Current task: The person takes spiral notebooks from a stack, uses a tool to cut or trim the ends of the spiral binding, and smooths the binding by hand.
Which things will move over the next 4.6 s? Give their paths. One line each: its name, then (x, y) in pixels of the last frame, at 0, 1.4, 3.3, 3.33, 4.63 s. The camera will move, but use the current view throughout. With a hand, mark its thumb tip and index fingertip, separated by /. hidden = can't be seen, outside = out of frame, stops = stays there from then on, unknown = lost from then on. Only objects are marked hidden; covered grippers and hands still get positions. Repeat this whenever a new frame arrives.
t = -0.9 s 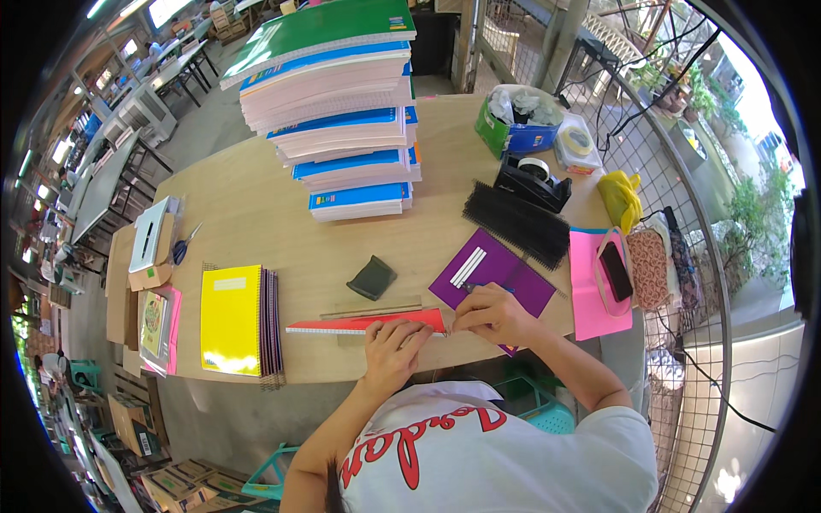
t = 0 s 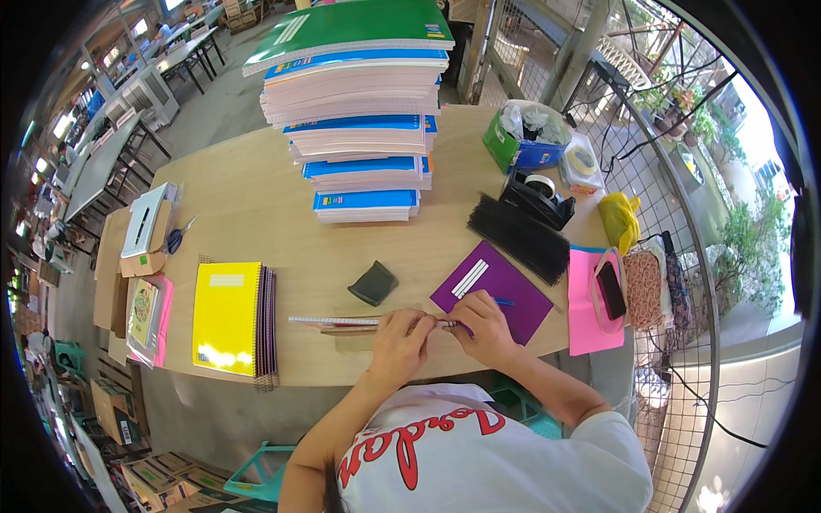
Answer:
red spiral notebook: (375, 323) (391, 332) (376, 326) (375, 326) (385, 331)
dark green flat tool: (373, 285) (459, 306) (391, 297) (392, 285) (370, 313)
left hand: (426, 331)/(434, 321) (423, 340)/(408, 312) (365, 328)/(324, 317) (365, 328)/(324, 317) (352, 322)/(319, 309)
right hand: (447, 333)/(447, 314) (466, 310)/(443, 310) (401, 312)/(386, 301) (400, 306)/(387, 293) (383, 309)/(368, 302)

